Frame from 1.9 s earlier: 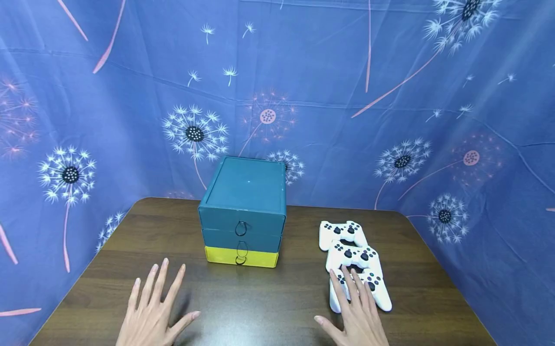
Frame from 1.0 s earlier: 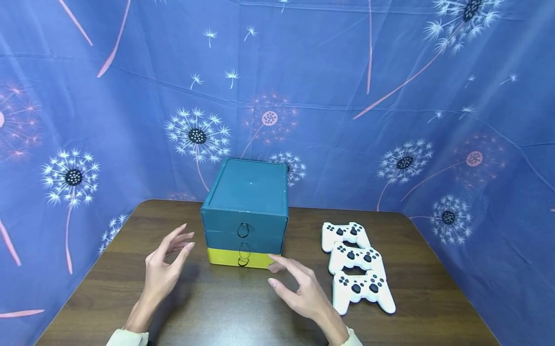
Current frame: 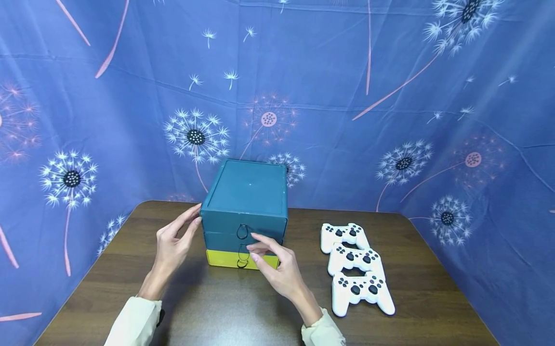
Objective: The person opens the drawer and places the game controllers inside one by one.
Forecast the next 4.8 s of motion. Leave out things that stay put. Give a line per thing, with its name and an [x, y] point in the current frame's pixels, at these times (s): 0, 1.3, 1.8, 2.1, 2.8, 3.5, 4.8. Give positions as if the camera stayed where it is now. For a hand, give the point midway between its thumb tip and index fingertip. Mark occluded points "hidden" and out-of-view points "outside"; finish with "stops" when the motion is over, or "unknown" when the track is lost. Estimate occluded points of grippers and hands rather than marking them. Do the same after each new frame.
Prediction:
teal plastic drawer: [244, 224] [244, 224] [244, 224] [244, 224] [242, 232] [241, 241] [239, 250]
right hand: [256, 248] [240, 238] [240, 236] [240, 237] [239, 247] [238, 260] [236, 277]

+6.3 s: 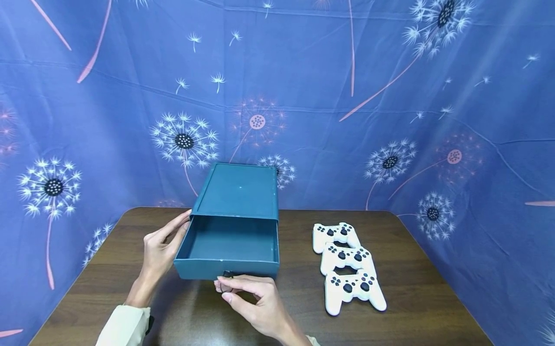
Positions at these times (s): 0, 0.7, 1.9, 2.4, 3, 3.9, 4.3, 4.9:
right hand: [223, 294] [225, 298] [229, 301] [242, 307] [271, 312] [298, 295] [310, 286] [332, 274]

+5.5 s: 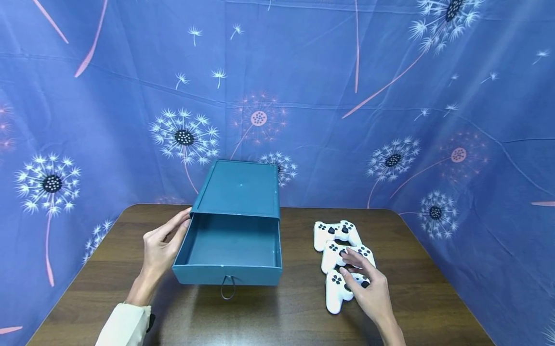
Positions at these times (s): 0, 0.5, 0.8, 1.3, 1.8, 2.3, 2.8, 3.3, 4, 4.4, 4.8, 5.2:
right hand: [350, 262] [357, 255] [359, 251] [362, 244] [364, 239] [365, 237] [364, 234] [362, 233] stops

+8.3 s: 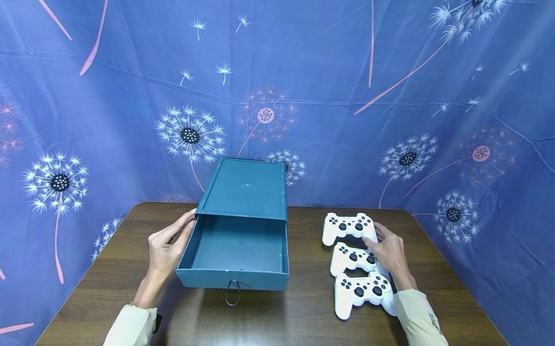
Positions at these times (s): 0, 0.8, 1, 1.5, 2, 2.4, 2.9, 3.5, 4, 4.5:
white game controller: [349, 225] [351, 227] [350, 228] [348, 228] [345, 228] [342, 229] [335, 228] [319, 228] [300, 228] [278, 229]
right hand: [378, 232] [381, 236] [380, 237] [378, 238] [379, 240] [375, 240] [369, 240] [354, 238] [336, 238] [314, 235]

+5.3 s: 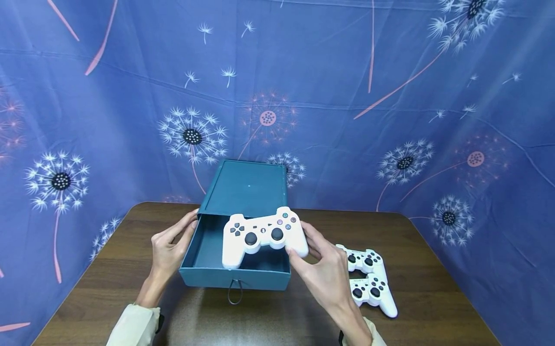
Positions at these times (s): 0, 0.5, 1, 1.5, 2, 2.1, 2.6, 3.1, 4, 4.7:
white game controller: [263, 232] [258, 234] [255, 236] [248, 240] [246, 241] [245, 241] [244, 243] stops
right hand: [300, 238] [297, 239] [291, 240] [284, 244] [280, 245] [279, 246] [278, 248] [279, 248] [256, 295] [232, 305]

